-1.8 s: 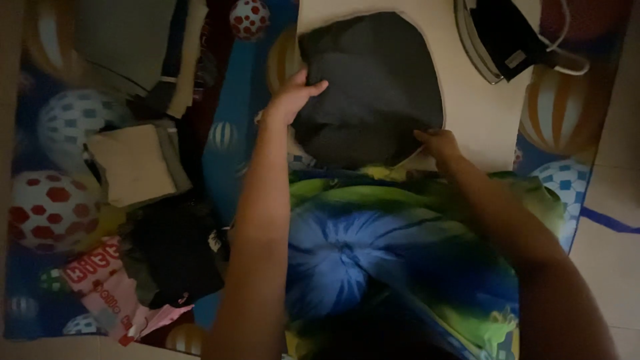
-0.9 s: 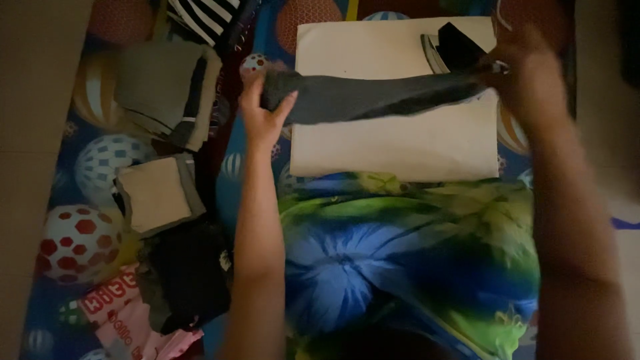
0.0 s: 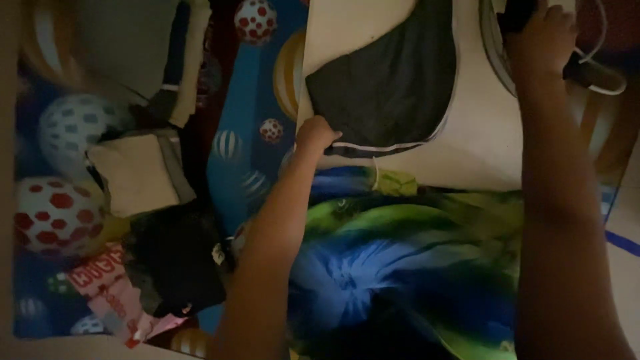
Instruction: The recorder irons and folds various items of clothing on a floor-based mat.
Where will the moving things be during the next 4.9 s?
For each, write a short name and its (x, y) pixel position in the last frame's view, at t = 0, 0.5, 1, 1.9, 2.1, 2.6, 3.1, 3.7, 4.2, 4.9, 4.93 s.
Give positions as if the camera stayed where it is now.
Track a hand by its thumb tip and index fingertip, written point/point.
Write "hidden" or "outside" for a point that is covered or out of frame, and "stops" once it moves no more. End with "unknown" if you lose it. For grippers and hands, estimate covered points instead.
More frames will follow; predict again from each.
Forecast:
dark gray shorts with white trim: (388, 90) (388, 89) (388, 80) (384, 82) (390, 90) (390, 99) (389, 108) (385, 115) stops
black corded iron: (520, 35) (480, 63) (393, 118) (387, 119) (389, 106) (395, 107) (384, 95) (389, 85) (425, 68) (474, 43) (476, 45)
left hand: (341, 135)/(322, 135) (339, 144)/(329, 145) (337, 143)/(330, 146) (330, 156)/(326, 159) (328, 157)/(324, 158) (335, 120)/(322, 120) (322, 118)/(318, 118) (328, 101)/(313, 97) (321, 105)/(315, 108) (375, 149)/(365, 106) (375, 149)/(365, 106)
right hand: (506, 19)/outside (476, 60)/(497, 46) (377, 147)/(382, 112) (380, 150)/(383, 118) (369, 119)/(392, 99) (381, 132)/(394, 99) (363, 102)/(382, 81) (369, 85)/(388, 55) (402, 63)/(437, 52) (453, 19)/(490, 24) (454, 21)/(491, 23)

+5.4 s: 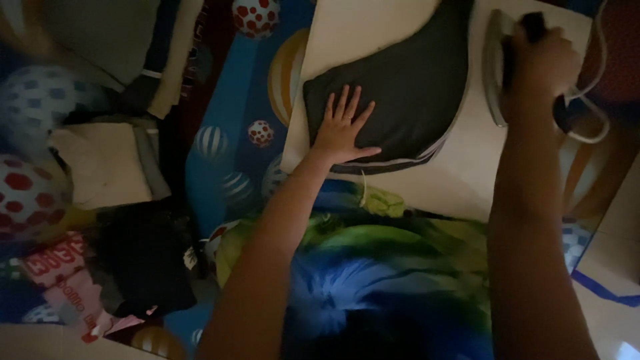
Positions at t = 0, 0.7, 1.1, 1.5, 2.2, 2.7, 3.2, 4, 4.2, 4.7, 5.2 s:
dark gray shorts with white trim: (395, 100) (403, 107) (409, 122) (387, 59) (387, 62) (381, 70) (386, 84) (424, 200) (417, 192) (444, 35) (405, 64)
black corded iron: (525, 70) (560, 70) stops
left hand: (378, 149)/(374, 99) (333, 159)/(337, 151) (368, 170)/(365, 161) (339, 65)/(319, 62) (334, 71)/(332, 70) (335, 89)/(330, 67) (327, 89)/(322, 70) (313, 173)/(296, 158) (309, 146)/(298, 147) (312, 44)/(308, 16) (324, 110)/(330, 107)
right hand: (513, 35)/(554, 41) (431, 160)/(431, 155) (486, 121)/(486, 112) (448, 30)/(463, 4) (463, 39)/(473, 34) (433, 37)/(451, 31) (469, 53)/(483, 49) (627, 209)/outside outside (607, 62)/(609, 54) (496, 130)/(491, 121)

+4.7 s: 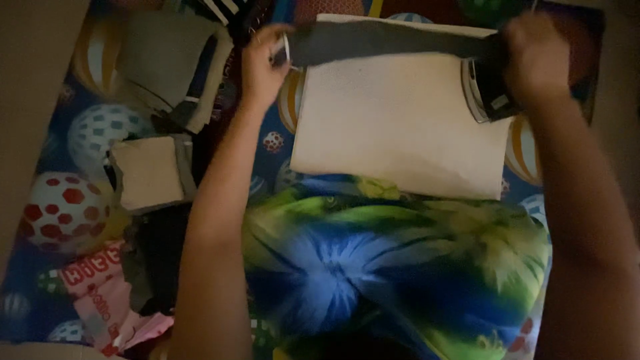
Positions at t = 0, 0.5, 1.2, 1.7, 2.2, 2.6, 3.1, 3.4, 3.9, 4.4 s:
dark gray shorts with white trim: (390, 42) (378, 84) (375, 90) (372, 92) (378, 96) (372, 99) (373, 103) (370, 99) (375, 106) (369, 102)
black corded iron: (492, 88) (492, 88) (498, 58) (372, 111) (376, 110) (393, 102) (435, 79) (418, 93) (363, 81) (420, 79)
left hand: (296, 57)/(291, 34) (315, 127)/(320, 124) (327, 121)/(314, 128) (332, 118)/(325, 120) (330, 115)/(321, 114) (324, 116)/(316, 117) (323, 114)/(315, 121) (320, 105)/(309, 101) (316, 102)/(312, 108) (314, 99)/(310, 104)
right hand: (516, 52)/(513, 45) (461, 129)/(456, 123) (499, 49)/(521, 34) (353, 124)/(375, 103) (357, 125)/(378, 108) (373, 109)/(396, 96) (419, 65)/(451, 71) (396, 89)/(429, 83) (347, 81)/(374, 70) (403, 66)/(435, 70)

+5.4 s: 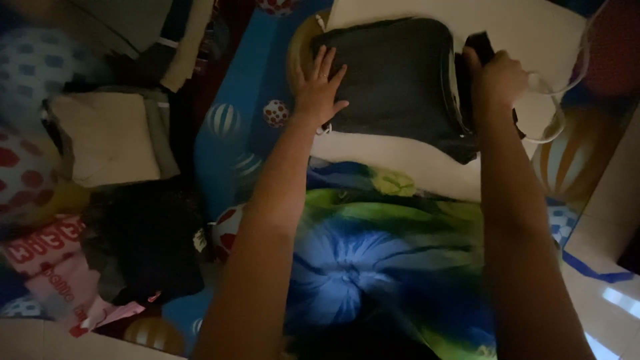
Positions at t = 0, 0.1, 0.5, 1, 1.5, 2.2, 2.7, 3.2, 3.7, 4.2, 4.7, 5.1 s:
black corded iron: (482, 85) (471, 99) (441, 120) (414, 122) (509, 128) (545, 81) (545, 81) (561, 78) (479, 94) (505, 76) (565, 66) (567, 55)
left hand: (348, 105)/(347, 63) (343, 96)/(343, 66) (339, 91)/(346, 64) (330, 91)/(351, 67) (330, 83)/(351, 65) (371, 139)/(386, 127) (387, 110)/(383, 103) (372, 122)/(364, 118) (366, 128)/(357, 123) (365, 128)/(357, 118) (363, 118)/(361, 115) (405, 151)/(411, 116)
right hand: (464, 54)/(498, 68) (446, 75)/(482, 81) (407, 118)/(435, 103) (378, 129)/(406, 111) (473, 120)/(506, 115) (447, 135)/(473, 127) (516, 66)/(512, 61) (552, 49)/(584, 60) (440, 129)/(457, 96) (452, 81)/(490, 65) (534, 39)/(601, 18) (449, 80)/(481, 71)

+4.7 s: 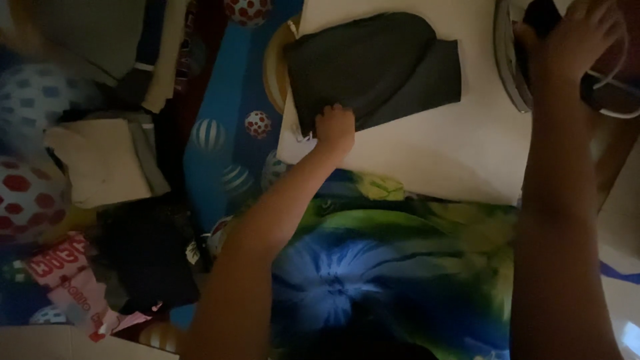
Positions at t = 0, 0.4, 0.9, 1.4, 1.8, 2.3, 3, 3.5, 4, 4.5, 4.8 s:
dark gray shorts with white trim: (370, 72) (367, 71) (357, 60) (350, 75) (343, 71) (344, 69) (342, 65) (337, 75) (346, 74) (345, 77) (343, 70)
black corded iron: (540, 55) (536, 44) (536, 44) (536, 44) (536, 44) (539, 24) (373, 93) (378, 84) (361, 66) (396, 52) (478, 72)
left hand: (345, 122)/(344, 119) (390, 152)/(395, 117) (353, 50)/(341, 50) (329, 64)/(323, 52) (324, 62)/(347, 39) (324, 110)/(320, 39) (312, 132)/(301, 130) (324, 120)/(319, 119) (326, 116)/(318, 122) (321, 119)/(297, 82) (328, 97)/(307, 78)
right hand: (523, 23)/outside (436, 75)/(470, 61) (356, 91)/(361, 62) (332, 143)/(325, 121) (346, 115)/(363, 82) (510, 22)/outside (361, 114)/(382, 81) (379, 110)/(388, 69) (359, 77)/(387, 50) (384, 36)/(420, 25) (473, 38)/(509, 54)

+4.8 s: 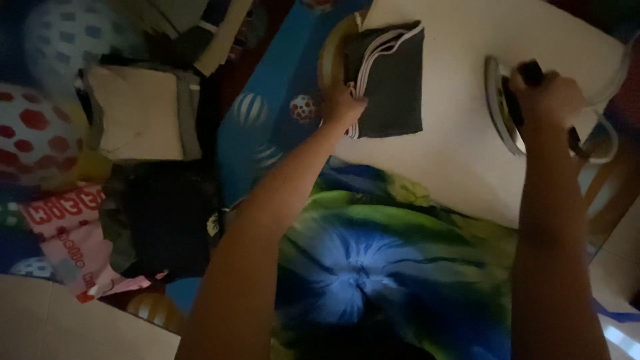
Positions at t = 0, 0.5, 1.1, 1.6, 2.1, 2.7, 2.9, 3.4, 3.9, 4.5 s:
dark gray shorts with white trim: (385, 80) (373, 39) (411, 99) (404, 104) (404, 98) (416, 100) (418, 101) (410, 105) (380, 113) (116, 162)
black corded iron: (527, 105) (547, 135) (551, 125) (491, 94) (417, 90) (456, 48) (493, 45) (521, 72) stops
left hand: (365, 102)/(347, 80) (375, 55)/(361, 27) (385, 139)/(398, 112) (340, 135)/(333, 135) (383, 124)/(359, 133) (389, 126)/(364, 147) (387, 126)/(365, 139) (396, 126)/(364, 122) (380, 114)/(341, 119) (92, 156)/(51, 140)
right hand: (514, 76)/(541, 97) (528, 99)/(557, 116) (532, 90)/(555, 115) (453, 87)/(480, 71) (383, 99)/(411, 78) (426, 51)/(457, 29) (470, 26)/(509, 20) (464, 113)/(488, 103) (406, 104)/(417, 82) (372, 173)/(384, 141)

